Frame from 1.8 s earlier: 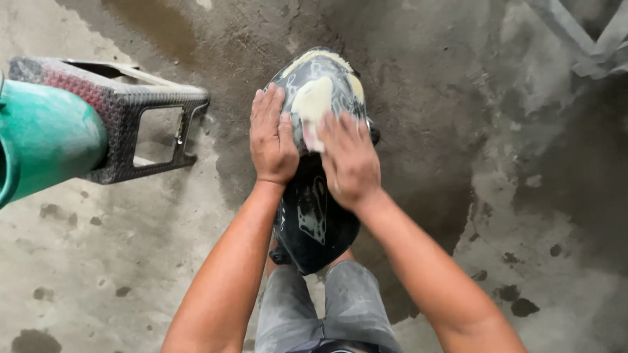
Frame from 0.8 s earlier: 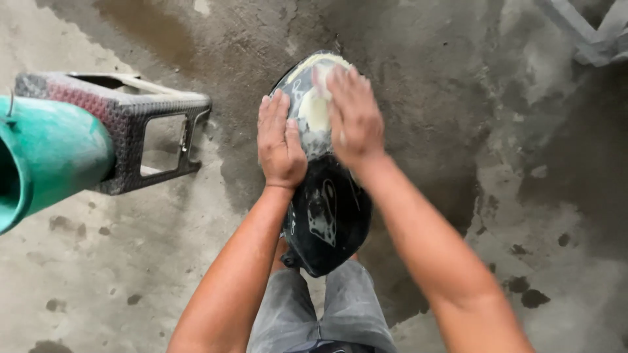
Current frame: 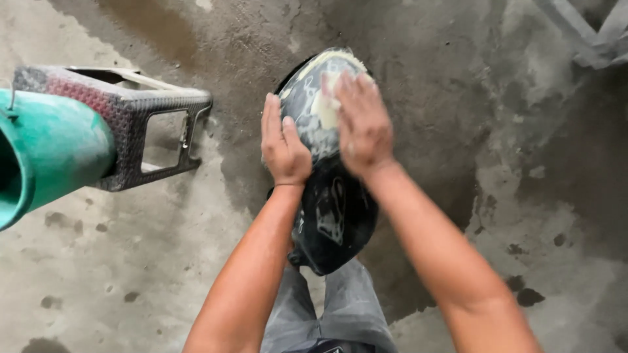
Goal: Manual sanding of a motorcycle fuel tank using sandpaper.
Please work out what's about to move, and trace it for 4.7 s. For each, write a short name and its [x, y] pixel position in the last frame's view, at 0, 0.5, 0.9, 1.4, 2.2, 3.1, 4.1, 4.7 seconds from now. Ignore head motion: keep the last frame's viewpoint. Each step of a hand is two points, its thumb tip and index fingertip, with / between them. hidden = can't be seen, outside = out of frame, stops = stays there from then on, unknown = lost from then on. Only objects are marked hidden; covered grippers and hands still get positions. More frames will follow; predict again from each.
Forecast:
folded piece of sandpaper: [338, 86] [324, 134] [331, 110] [322, 163] [316, 150] [335, 72] [332, 126] [333, 103]
left hand: [286, 120]/[276, 97] [273, 115]/[280, 117] [275, 113]/[282, 127] [276, 113]/[283, 128] [279, 115]/[284, 132] [282, 118]/[287, 134] [279, 116]/[284, 133] [275, 117]/[282, 133]
right hand: [342, 112]/[338, 83] [335, 149]/[325, 126] [343, 130]/[331, 107] [340, 169]/[323, 150] [331, 167]/[316, 150] [344, 93]/[333, 73] [348, 127]/[331, 115] [346, 121]/[336, 99]

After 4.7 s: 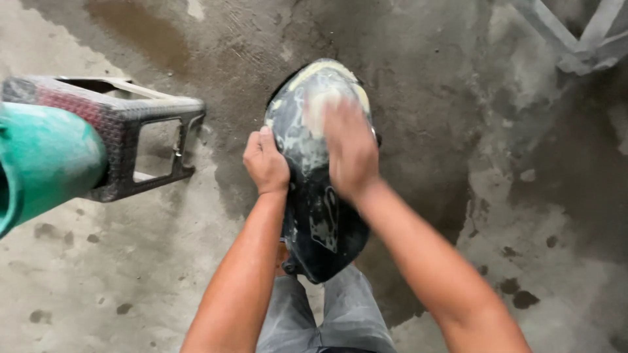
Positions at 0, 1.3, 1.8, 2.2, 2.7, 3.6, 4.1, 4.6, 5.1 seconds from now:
folded piece of sandpaper: [322, 114] [316, 95] [315, 162] [307, 153] [304, 117] [308, 112] [297, 131] [332, 87] [323, 126]
right hand: [334, 131]/[324, 110] [332, 115]/[318, 94] [338, 163]/[325, 145] [329, 157]/[314, 137] [321, 133]/[303, 117] [332, 118]/[318, 103] [315, 139]/[298, 127] [336, 117]/[325, 104] [337, 140]/[329, 126]

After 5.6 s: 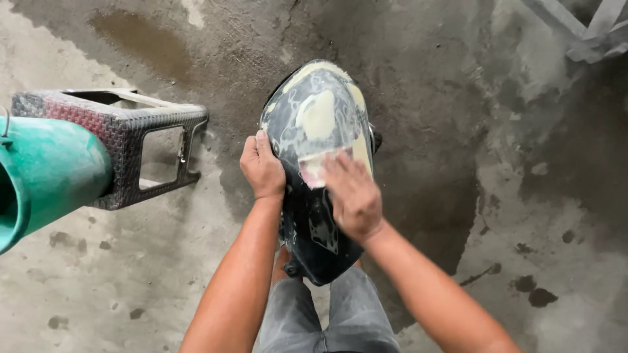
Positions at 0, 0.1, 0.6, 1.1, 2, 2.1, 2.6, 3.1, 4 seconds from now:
folded piece of sandpaper: [320, 168] [324, 122] [322, 87] [319, 116] [347, 98] [355, 117] [362, 126] [383, 116] [376, 111]
left hand: [259, 133]/[266, 151] [260, 134]/[267, 152] [257, 133]/[265, 152] [253, 136]/[261, 155] [249, 138]/[257, 152] [255, 146]/[251, 141] [311, 172]/[278, 141] [361, 97]/[349, 95] [335, 101]/[316, 61]
right hand: [337, 181]/[322, 166] [344, 130]/[334, 115] [335, 116]/[325, 96] [334, 131]/[326, 110] [345, 105]/[344, 88] [356, 128]/[355, 109] [364, 141]/[362, 122] [378, 135]/[377, 120] [377, 127]/[377, 113]

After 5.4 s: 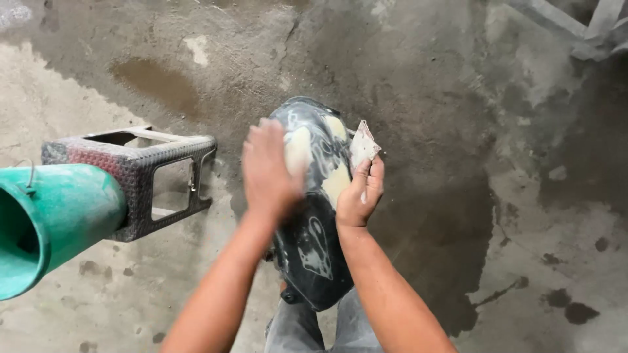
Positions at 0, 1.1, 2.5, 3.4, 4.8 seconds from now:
black motorcycle fuel tank with filler patches: [307, 201] [312, 203] [316, 203] [320, 200] [319, 198]
folded piece of sandpaper: [363, 147] [333, 133] [309, 136] [308, 184] [310, 114]
left hand: [302, 156]/[276, 123] [290, 199]/[270, 170] [278, 170]/[267, 149] stops
right hand: [367, 161]/[366, 147] [341, 148]/[338, 127] [320, 157]/[310, 138] [322, 191]/[309, 175] [322, 129]/[310, 112]

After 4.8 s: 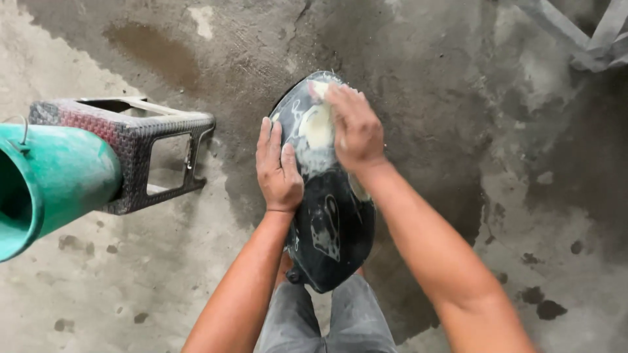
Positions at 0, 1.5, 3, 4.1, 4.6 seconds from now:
folded piece of sandpaper: [326, 93] [316, 141] [319, 149] [330, 106] [328, 98]
left hand: [286, 151]/[277, 127] [285, 156]/[278, 132] [318, 190]/[327, 154] [336, 140]/[330, 103] [339, 141]/[326, 102]
right hand: [336, 110]/[326, 91] [332, 157]/[315, 141] [328, 180]/[321, 165] [343, 139]/[356, 115] [345, 139]/[356, 114]

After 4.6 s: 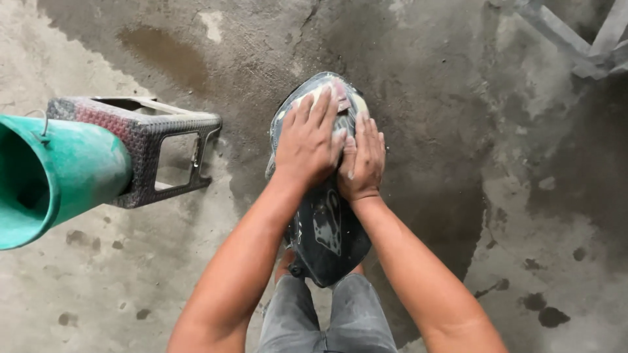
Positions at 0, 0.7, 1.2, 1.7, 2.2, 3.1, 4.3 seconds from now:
folded piece of sandpaper: [334, 99] [321, 137] [317, 151] [318, 158] [318, 152] [309, 159] [312, 119]
left hand: [343, 140]/[332, 103] [338, 182]/[331, 140] [331, 192]/[326, 152] [331, 190]/[327, 150] [332, 193]/[333, 154] [325, 190]/[319, 148] [330, 159]/[320, 115]
right hand: [350, 140]/[360, 116] [353, 139]/[360, 116] [348, 146]/[360, 115] [345, 150]/[360, 115] stops

